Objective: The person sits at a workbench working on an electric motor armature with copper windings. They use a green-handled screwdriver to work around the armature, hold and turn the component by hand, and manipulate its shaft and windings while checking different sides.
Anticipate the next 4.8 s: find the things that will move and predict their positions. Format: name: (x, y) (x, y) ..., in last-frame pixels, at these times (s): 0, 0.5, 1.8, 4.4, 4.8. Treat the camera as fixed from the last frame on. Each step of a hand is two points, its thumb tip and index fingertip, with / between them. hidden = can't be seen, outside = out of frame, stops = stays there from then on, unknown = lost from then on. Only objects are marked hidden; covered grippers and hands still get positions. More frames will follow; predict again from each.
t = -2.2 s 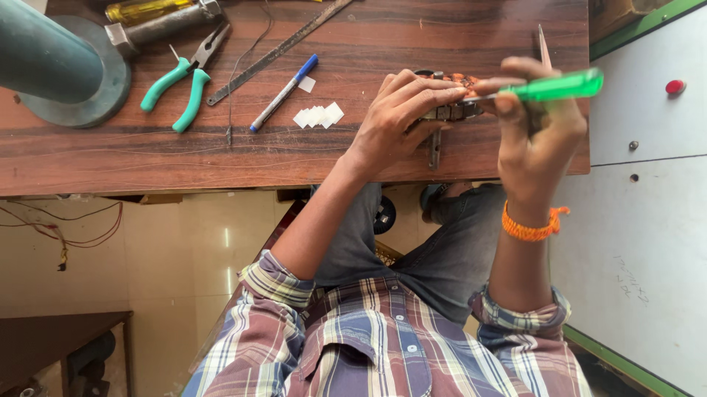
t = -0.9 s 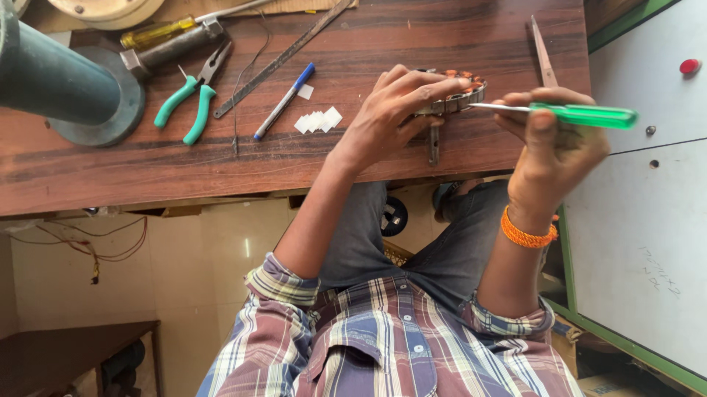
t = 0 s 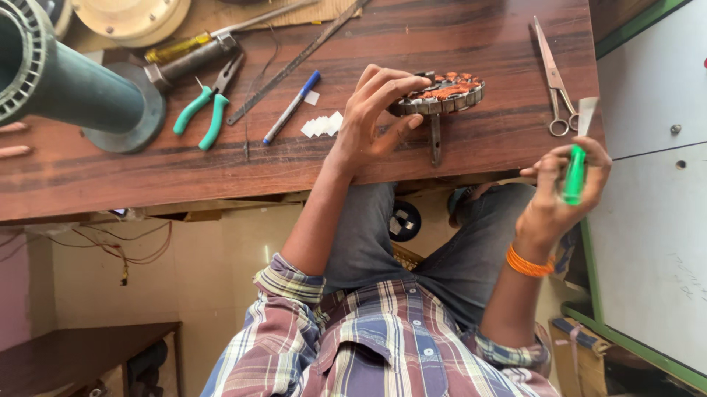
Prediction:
green-handled screwdriver: (577, 163) (453, 172) (473, 157) (512, 255) (494, 257)
motor armature with copper windings: (437, 95) (434, 96) (421, 100) (437, 96) (437, 96)
left hand: (422, 116)/(424, 81) (411, 113)/(418, 83) (399, 129)/(402, 93) unknown
right hand: (546, 156)/(577, 140) (457, 173)/(462, 149) (447, 141)/(454, 140) (495, 243)/(496, 237) (478, 246)/(475, 241)

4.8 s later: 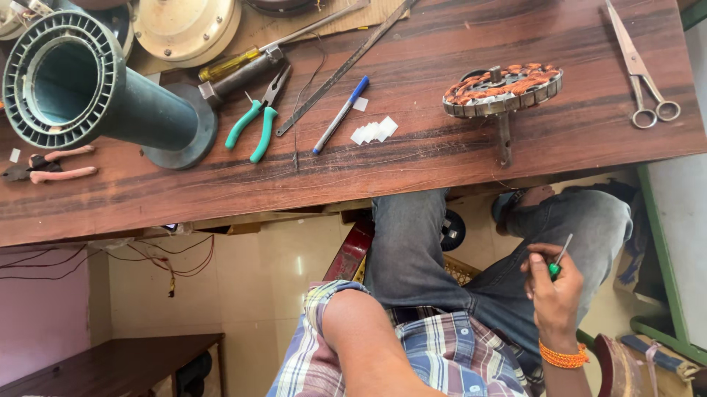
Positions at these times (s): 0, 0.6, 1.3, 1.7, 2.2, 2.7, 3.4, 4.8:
green-handled screwdriver: (555, 267) (546, 273) (534, 278) (544, 273) (509, 237) hidden hidden hidden
right hand: (534, 255)/(531, 249) (525, 262)/(521, 255) (513, 269)/(508, 262) (522, 265)/(517, 258) (491, 240)/(483, 232) (452, 253)/(452, 224) (436, 236)/(436, 231) (446, 204)/(439, 200)

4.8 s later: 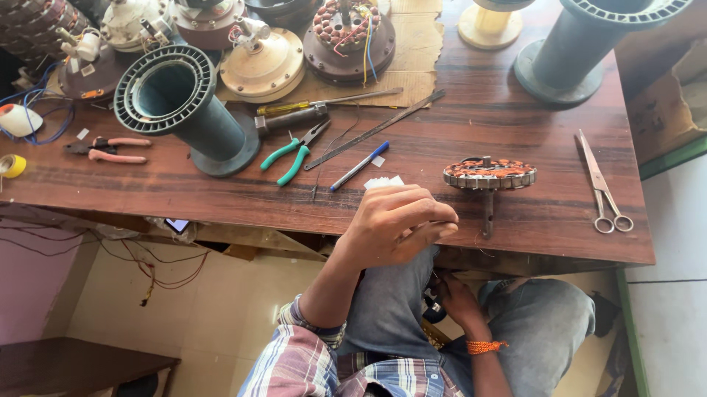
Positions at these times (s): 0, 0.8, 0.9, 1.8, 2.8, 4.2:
green-handled screwdriver: hidden hidden hidden (526, 238) (495, 230) (492, 228)
left hand: (452, 228)/(448, 219) (456, 231)/(449, 220) (448, 227)/(440, 215) (477, 190)/(479, 164) (492, 206)/(492, 164) (491, 213)/(489, 177)
right hand: (434, 274)/(428, 269) (435, 278)/(432, 271) (434, 282)/(430, 277) (525, 244)/(530, 234) (482, 229)/(492, 215) (485, 227)/(490, 213)

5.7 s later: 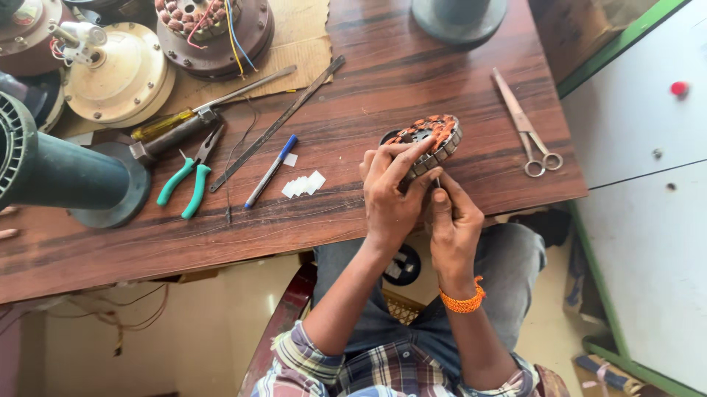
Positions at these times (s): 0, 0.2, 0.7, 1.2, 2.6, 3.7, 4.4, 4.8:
green-handled screwdriver: (441, 189) (437, 196) (457, 210) (513, 128) (440, 157) stops
motor armature with copper windings: (423, 148) (425, 148) (420, 152) (390, 157) (417, 131) (428, 124) (429, 136) (427, 137)
left hand: (437, 169)/(427, 138) (438, 170)/(412, 123) (412, 178)/(399, 138) (365, 178)/(338, 131) (406, 169)/(415, 159) (424, 143)/(425, 142) (433, 140)/(416, 92) (429, 147)/(425, 124)
right hand: (439, 189)/(432, 172) (446, 193)/(435, 177) (461, 208)/(455, 189) (458, 163)/(474, 133) (444, 188)/(431, 181) (423, 100)/(424, 101) (467, 89)/(492, 86) (450, 131)/(466, 127)

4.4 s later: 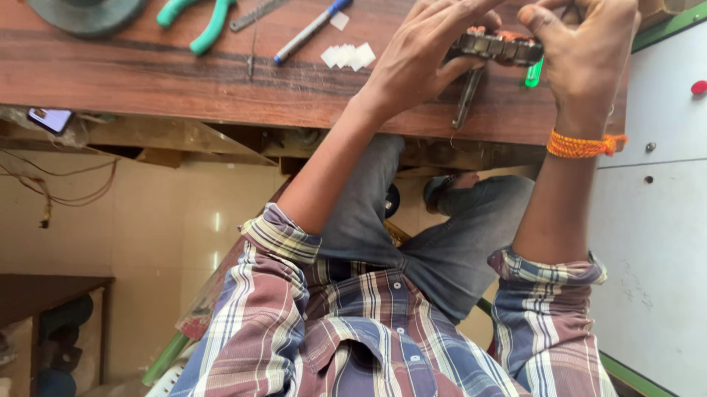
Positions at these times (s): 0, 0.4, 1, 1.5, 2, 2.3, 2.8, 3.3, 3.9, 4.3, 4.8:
left hand: (488, 57)/outside (479, 65)/(500, 26) (473, 78)/(487, 38) (469, 86)/(488, 34) (464, 101)/(476, 83) (475, 91)/(473, 81) (482, 63)/(482, 69) (480, 73)/(501, 7) (469, 79)/(504, 52) (464, 98)/(472, 88) (469, 71)/(463, 80)
right hand: (534, 14)/(560, 18) (518, 46)/(534, 47) (513, 58)/(524, 68) (479, 89)/(487, 104) (486, 132)/(491, 128) (526, 92)/(529, 94) (524, 9)/outside (535, 63)/(546, 57) (486, 90)/(487, 93) (513, 122)/(517, 119) (504, 12)/(503, 8)

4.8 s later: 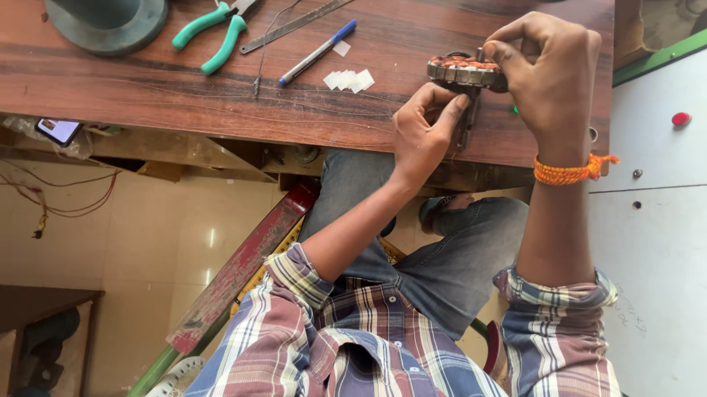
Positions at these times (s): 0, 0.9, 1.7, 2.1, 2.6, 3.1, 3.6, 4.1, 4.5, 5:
left hand: (462, 98)/(457, 106) (475, 97)/(485, 36) (466, 123)/(477, 107) (472, 96)/(470, 102) (472, 84)/(466, 92) (480, 93)/(488, 31) (475, 122)/(484, 108) (465, 101)/(459, 108) (473, 95)/(468, 98) (482, 96)/(490, 37)
right hand: (494, 45)/(494, 42) (525, 102)/(534, 104) (504, 142)/(508, 136) (494, 56)/(494, 52) (537, 47)/(542, 42) (501, 100)/(511, 97) (492, 139)/(496, 136) (495, 59)/(498, 55) (529, 31)/(529, 30) (503, 102)/(513, 101)

